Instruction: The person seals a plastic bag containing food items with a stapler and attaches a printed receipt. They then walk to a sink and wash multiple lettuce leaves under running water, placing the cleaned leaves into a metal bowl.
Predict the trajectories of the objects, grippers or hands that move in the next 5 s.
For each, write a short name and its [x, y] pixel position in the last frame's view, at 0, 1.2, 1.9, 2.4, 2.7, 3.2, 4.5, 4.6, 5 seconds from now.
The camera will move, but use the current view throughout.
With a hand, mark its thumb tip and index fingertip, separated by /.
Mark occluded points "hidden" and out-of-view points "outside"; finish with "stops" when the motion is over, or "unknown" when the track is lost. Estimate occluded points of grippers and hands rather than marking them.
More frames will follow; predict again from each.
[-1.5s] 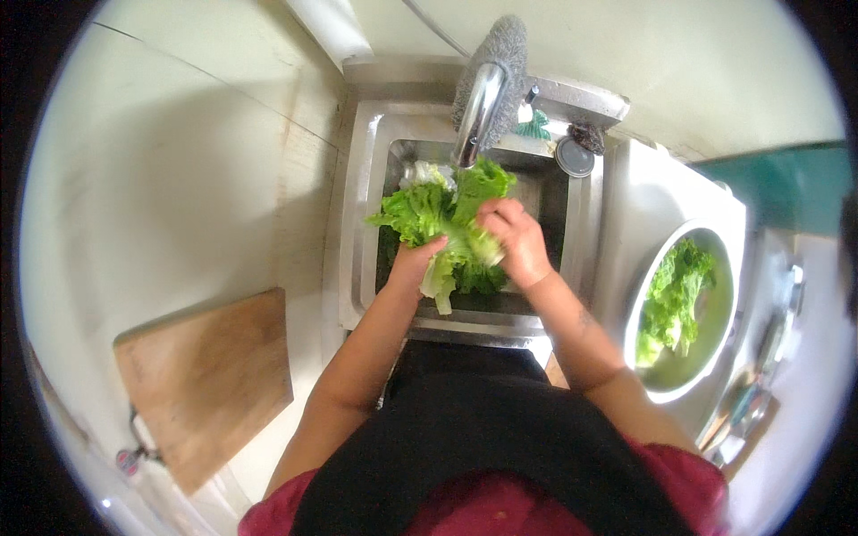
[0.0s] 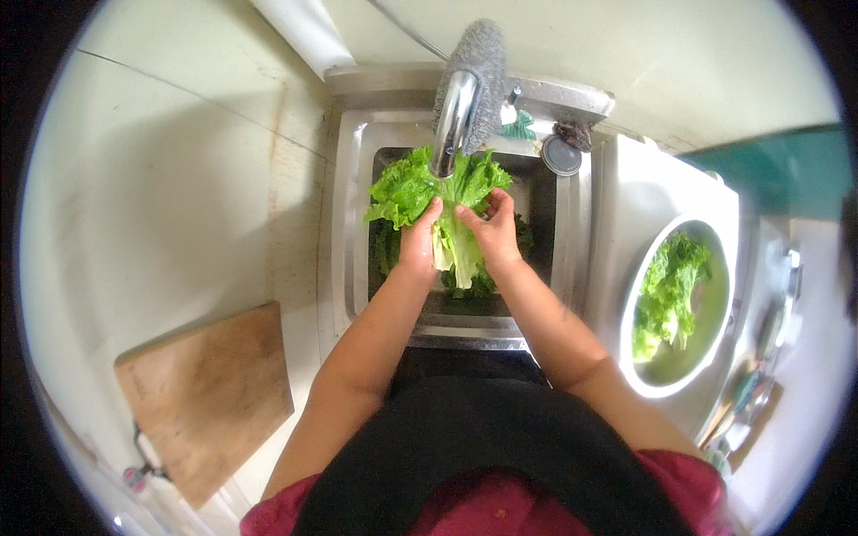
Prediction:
bunch of green lettuce leaves: [440, 204] [461, 210] [424, 195] [437, 200] [449, 205] [429, 206] [508, 193] [546, 135] [505, 239]
left hand: [436, 200]/[445, 198] [455, 216]/[460, 214] [427, 204]/[441, 205] [455, 213]/[451, 214] [445, 214]/[446, 212] [461, 223]/[450, 209] [389, 335]/[389, 315] [387, 338]/[387, 319] [398, 333]/[400, 315]
right hand: [463, 209]/[488, 195] [472, 207]/[469, 210] [455, 255]/[446, 219] [476, 195]/[483, 192] [499, 192]/[510, 186] [451, 212]/[461, 187] [545, 206]/[543, 185] [567, 180]/[579, 142] [554, 264]/[549, 236]

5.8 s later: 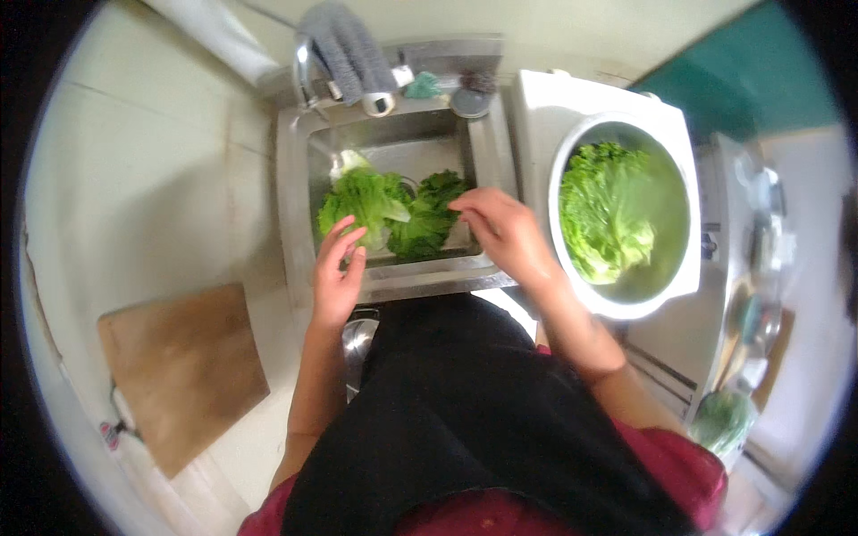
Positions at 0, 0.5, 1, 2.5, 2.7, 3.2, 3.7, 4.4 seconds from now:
bunch of green lettuce leaves: [422, 228] [415, 234] [401, 191] [364, 173] [355, 201] [341, 190] [349, 166] [355, 165]
left hand: [359, 251]/[360, 231] [345, 265]/[347, 247] [395, 202]/[393, 179] [361, 180]/[354, 177] [352, 207]/[342, 205] [345, 195]/[337, 196] [353, 172]/[340, 167] [349, 184]/[334, 174]
right hand: [479, 215]/[466, 204] [425, 220]/[425, 206] [419, 191]/[407, 174] [433, 176]/[446, 170] [417, 182]/[431, 169] [409, 153]/[411, 150] [379, 154]/[387, 147] [404, 125]/[408, 120]

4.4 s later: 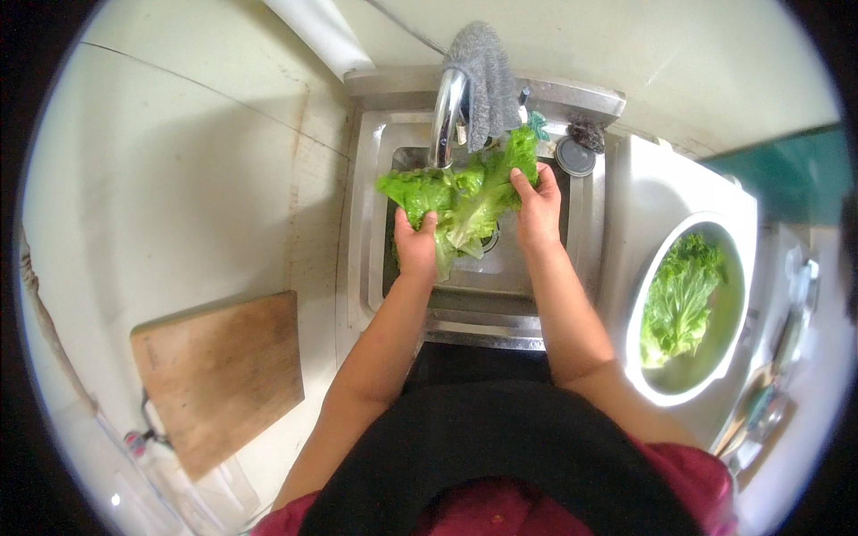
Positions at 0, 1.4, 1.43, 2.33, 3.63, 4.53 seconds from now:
bunch of green lettuce leaves: [449, 198] [387, 217] [388, 219] [387, 229] [408, 205] [446, 203]
left hand: [434, 213]/[419, 197] [391, 235]/[370, 221] [391, 238]/[370, 224] [391, 249]/[372, 235] [412, 212]/[403, 205] [437, 221]/[433, 208]
right hand: [512, 171]/[517, 167] [481, 247]/[488, 240] [484, 243]/[489, 238] [501, 202]/[494, 194] [508, 171]/[498, 166] [524, 205]/[519, 200]

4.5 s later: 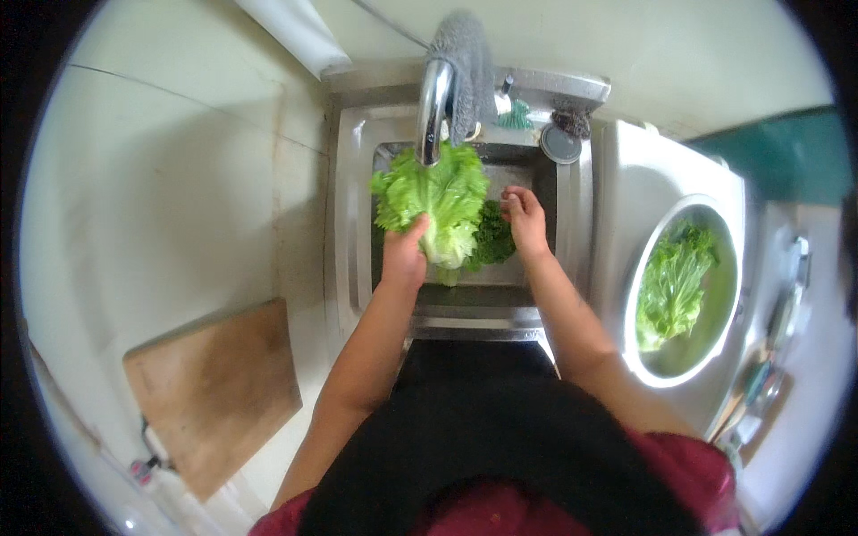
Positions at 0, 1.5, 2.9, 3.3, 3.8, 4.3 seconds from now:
bunch of green lettuce leaves: [432, 198] [436, 183] [417, 191] [417, 197] [426, 192] [375, 202]
left hand: [424, 217]/[418, 204] [422, 195]/[415, 186] [412, 208]/[403, 196] [416, 209]/[408, 201] [431, 196]/[425, 188] [378, 217]/[360, 203]
right hand: [510, 195]/[505, 191] [478, 173]/[474, 166] [446, 198]/[446, 182] [468, 206]/[473, 179] [502, 189]/[496, 186] [478, 232]/[484, 212]

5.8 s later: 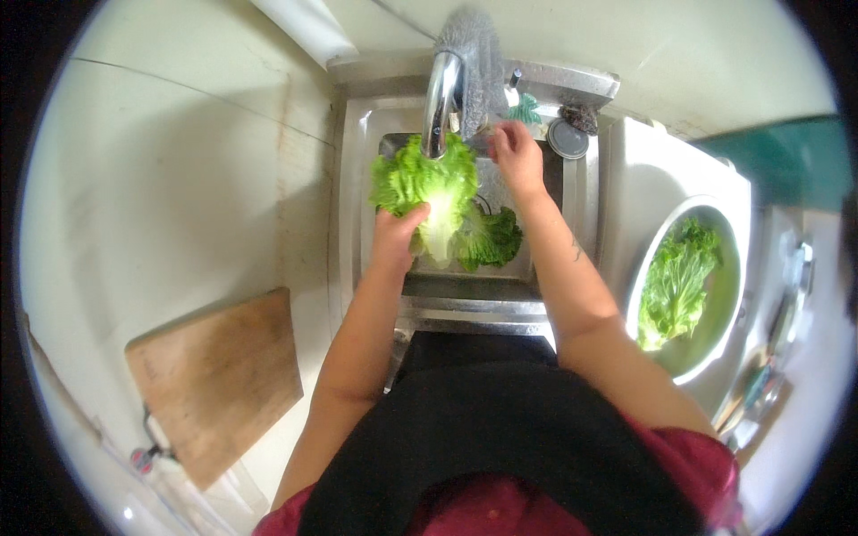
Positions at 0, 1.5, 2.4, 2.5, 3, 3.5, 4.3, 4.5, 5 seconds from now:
bunch of green lettuce leaves: [426, 188] [365, 221] [407, 199] [418, 194] [452, 205] [381, 170] [385, 219] [381, 203] [424, 194]
green lettuce leaf: [491, 237] [467, 179] hidden hidden hidden hidden hidden hidden hidden
left hand: [428, 208]/[417, 192] [372, 242]/[354, 226] [404, 213]/[404, 195] [400, 201]/[414, 190] [438, 226]/[441, 208] [365, 188]/[373, 178] [384, 245]/[368, 225] [396, 229]/[378, 200] [408, 209]/[419, 201]
right hand: [492, 133]/[496, 132] [485, 169]/[479, 170] [445, 225]/[410, 192] [440, 242]/[412, 200] [538, 184]/[534, 173] [410, 235]/[416, 229] [449, 175]/[458, 171] [457, 171]/[467, 163] [429, 194]/[443, 163]

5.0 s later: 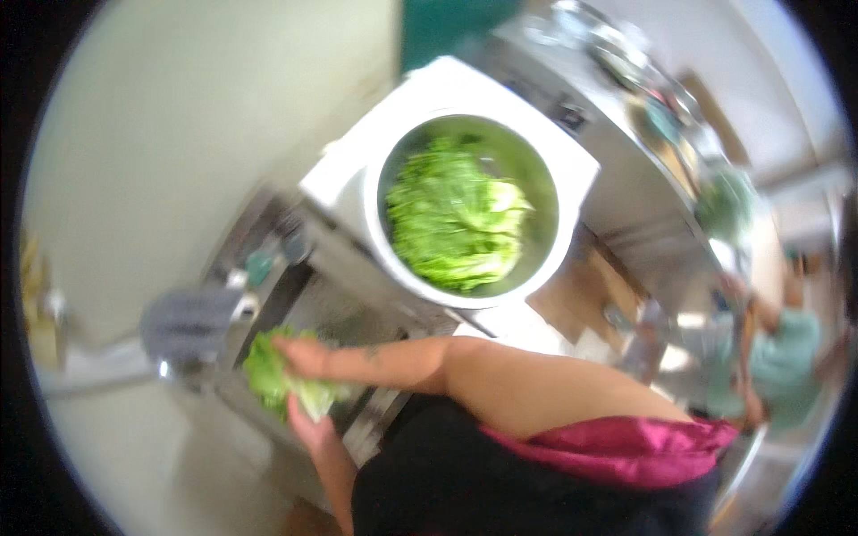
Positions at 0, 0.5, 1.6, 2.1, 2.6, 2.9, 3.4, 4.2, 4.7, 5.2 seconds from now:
bunch of green lettuce leaves: [288, 373] [266, 360] [332, 369] [287, 372] [299, 361] [281, 367] [251, 345] [293, 359] [272, 301] [300, 336]
left hand: [290, 391]/[294, 377] [291, 388]/[274, 368] [337, 364]/[317, 346] [301, 369]/[286, 353] [312, 345]/[302, 330] [293, 360]/[286, 347] [249, 352]/[253, 339] [332, 394]/[312, 386] [303, 447]/[286, 436] [288, 440]/[275, 429]
right hand: [289, 370]/[274, 344] [285, 370]/[278, 344] [381, 375]/[365, 361] [383, 362]/[367, 347] [372, 367]/[354, 355] [376, 372]/[357, 359] [385, 389]/[362, 374] [291, 391]/[290, 380] [290, 308]/[278, 291] [309, 321]/[308, 318]

